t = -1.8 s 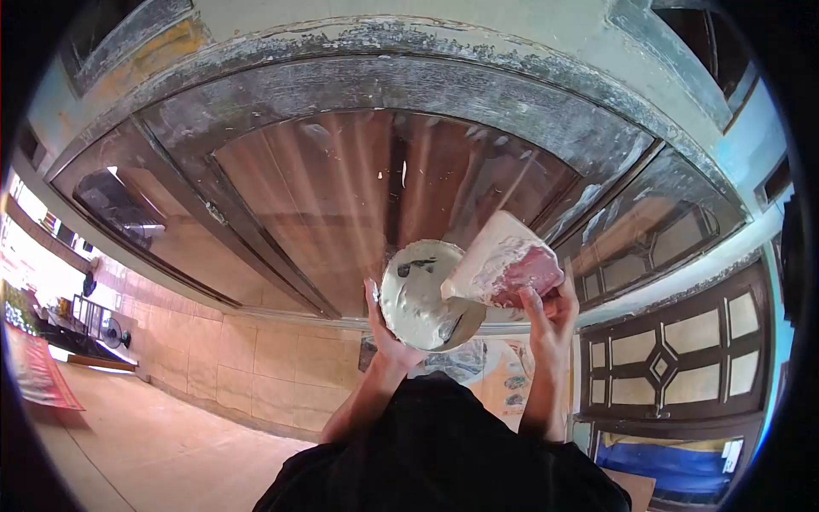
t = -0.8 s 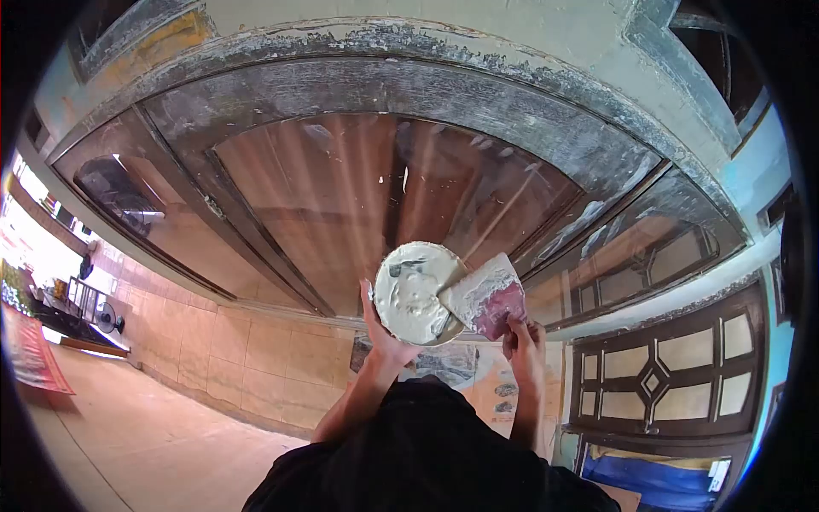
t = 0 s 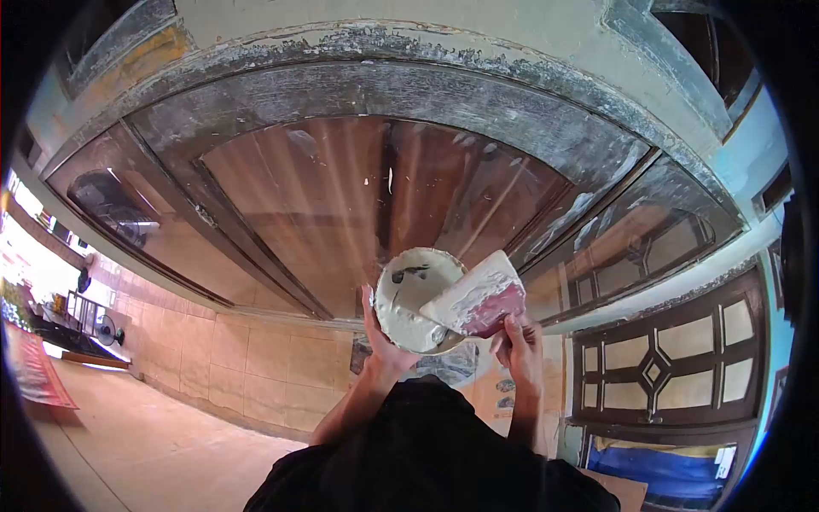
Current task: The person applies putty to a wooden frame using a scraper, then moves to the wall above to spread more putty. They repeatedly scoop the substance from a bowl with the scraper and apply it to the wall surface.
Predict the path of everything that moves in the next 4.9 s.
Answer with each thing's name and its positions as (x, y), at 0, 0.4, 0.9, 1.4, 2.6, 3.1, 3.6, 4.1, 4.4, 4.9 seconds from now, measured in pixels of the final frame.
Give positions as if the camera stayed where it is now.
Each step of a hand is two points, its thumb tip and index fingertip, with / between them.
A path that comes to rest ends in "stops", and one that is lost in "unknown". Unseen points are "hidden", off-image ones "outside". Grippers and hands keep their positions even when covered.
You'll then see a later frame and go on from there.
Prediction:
round bowl of putty: (425, 301) (411, 301) (395, 294) (391, 285) (392, 296) (386, 294) (391, 297) stops
red plastic putty scraper: (480, 301) (455, 323) (430, 288) (426, 298) outside outside hidden outside outside outside
left hand: (362, 289)/(412, 270) (348, 292)/(392, 269) (337, 284)/(388, 259) (319, 281)/(379, 251) (318, 293)/(374, 262) (314, 293)/(364, 263) (318, 292)/(374, 264) stops
right hand: (513, 314)/(501, 333) (486, 332)/(478, 312) (469, 306)/(466, 284) (483, 303)/(482, 305) unknown

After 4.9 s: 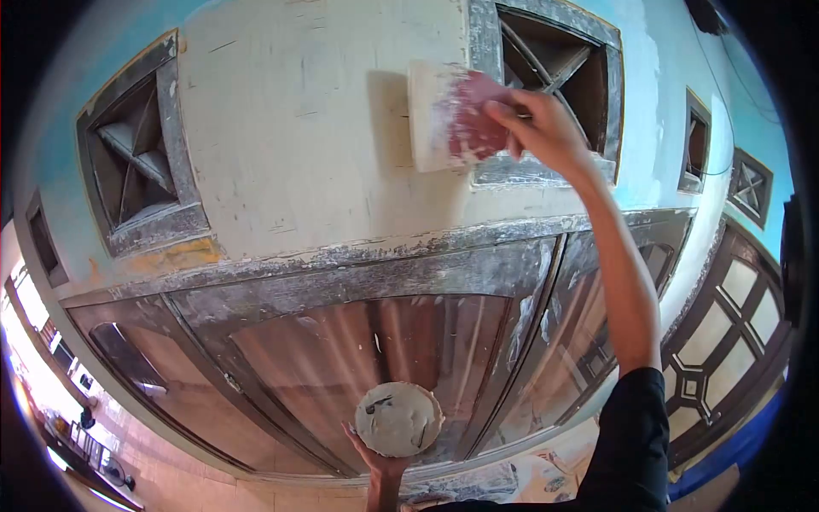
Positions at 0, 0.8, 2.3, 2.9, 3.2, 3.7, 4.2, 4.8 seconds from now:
red plastic putty scraper: (457, 115) (498, 106) (498, 118) (511, 132) (448, 114) (461, 96) (511, 97) (481, 94)
right hand: (491, 110)/(489, 114) (529, 103)/(523, 112) (519, 113)/(519, 121) (535, 126)/(534, 138) (477, 109)/(484, 112) (488, 91)/(496, 102) (532, 94)/(539, 110) (510, 87)/(513, 98)

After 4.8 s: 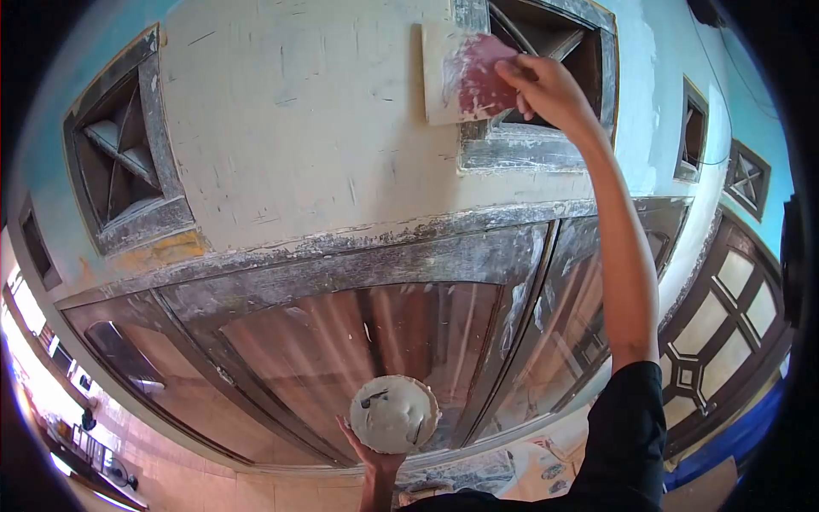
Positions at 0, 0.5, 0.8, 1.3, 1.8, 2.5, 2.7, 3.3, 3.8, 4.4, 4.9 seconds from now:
round bowl of putty: (394, 413) (392, 419) (390, 418) (388, 419) (385, 424) stops
red plastic putty scraper: (468, 76) (459, 105) (448, 102) (469, 101) (485, 117) (411, 136) (478, 138) (446, 144) (422, 139) (453, 135) (450, 118)
left hand: (338, 420)/(374, 395) (337, 424)/(373, 399) (336, 426)/(370, 399) (335, 427)/(370, 403) (331, 433)/(364, 407) (327, 432)/(361, 404) (324, 433)/(359, 403) (329, 430)/(364, 405) (328, 431)/(362, 403) (328, 435)/(361, 406) (326, 437)/(358, 409)
right hand: (498, 68)/(502, 80) (483, 100)/(489, 107) (482, 92)/(481, 101) (501, 95)/(503, 103) (514, 116)/(519, 130) (442, 126)/(452, 131) (504, 132)/(508, 141) (478, 139)/(490, 155) (459, 130)/(471, 142) (474, 128)/(488, 138) (475, 114)/(488, 121)

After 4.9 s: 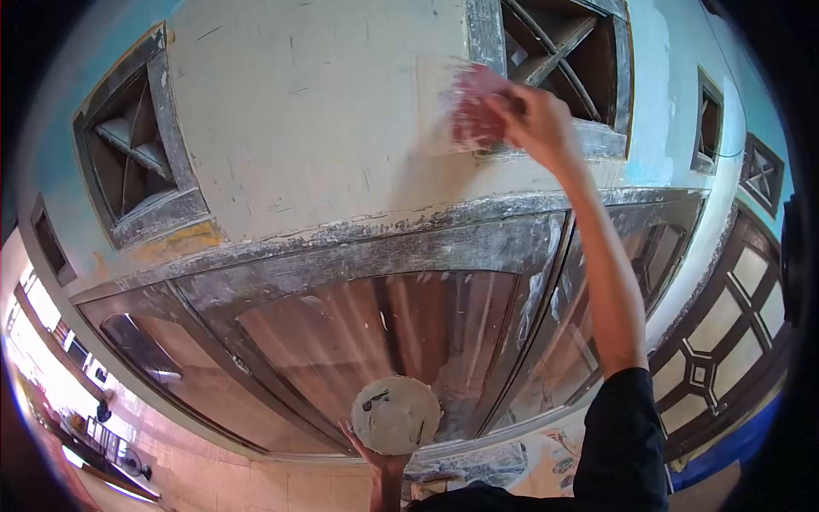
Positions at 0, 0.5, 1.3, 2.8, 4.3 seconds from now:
round bowl of putty: (395, 415) (399, 413) hidden hidden (428, 407)
red plastic putty scraper: (465, 105) (480, 102) (456, 101) (513, 109) (439, 370)
right hand: (489, 100)/(502, 108) (509, 95)/(513, 94) (491, 95)/(499, 106) (536, 106)/(549, 114) (465, 375)/(472, 381)

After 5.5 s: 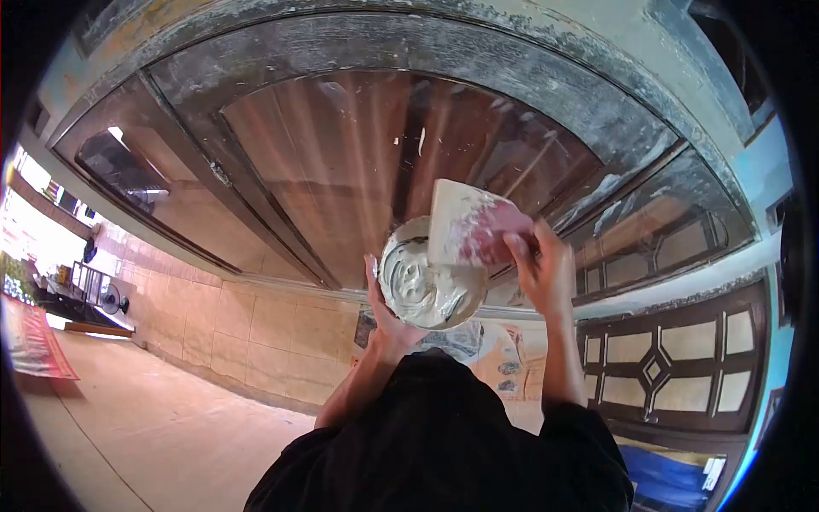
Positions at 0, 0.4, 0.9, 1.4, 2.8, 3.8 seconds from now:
red plastic putty scraper: (475, 227) (483, 237) (476, 231) (452, 254) (439, 239) (452, 224)
left hand: (366, 259)/(419, 242) (366, 258)/(419, 240) (381, 270)/(414, 248) (369, 251)/(419, 233) (369, 256)/(420, 239) (362, 255)/(411, 235)
right hand: (509, 236)/(518, 236) (521, 233)/(533, 230) (505, 204)/(505, 192) (482, 261)/(489, 264) (470, 254)/(479, 259) (474, 243)/(488, 253)

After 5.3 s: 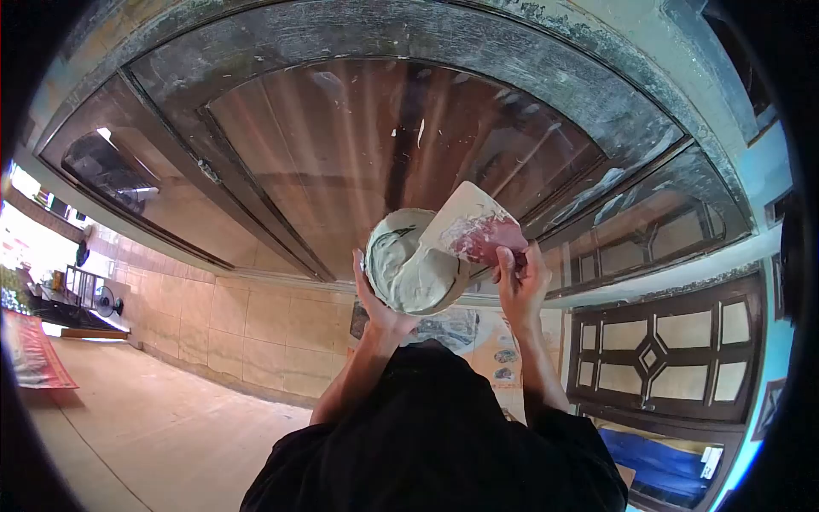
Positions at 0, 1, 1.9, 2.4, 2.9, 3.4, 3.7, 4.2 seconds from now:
red plastic putty scraper: (475, 229) (460, 256) (495, 253) (510, 250) (500, 247) (508, 249) (480, 266) (445, 271)
right hand: (502, 247)/(503, 255) (489, 247)/(487, 256) (523, 279)/(527, 277) (530, 274)/(528, 261) (526, 264)/(516, 262) (527, 274)/(516, 271) (513, 276)/(503, 269) (469, 307)/(477, 273)

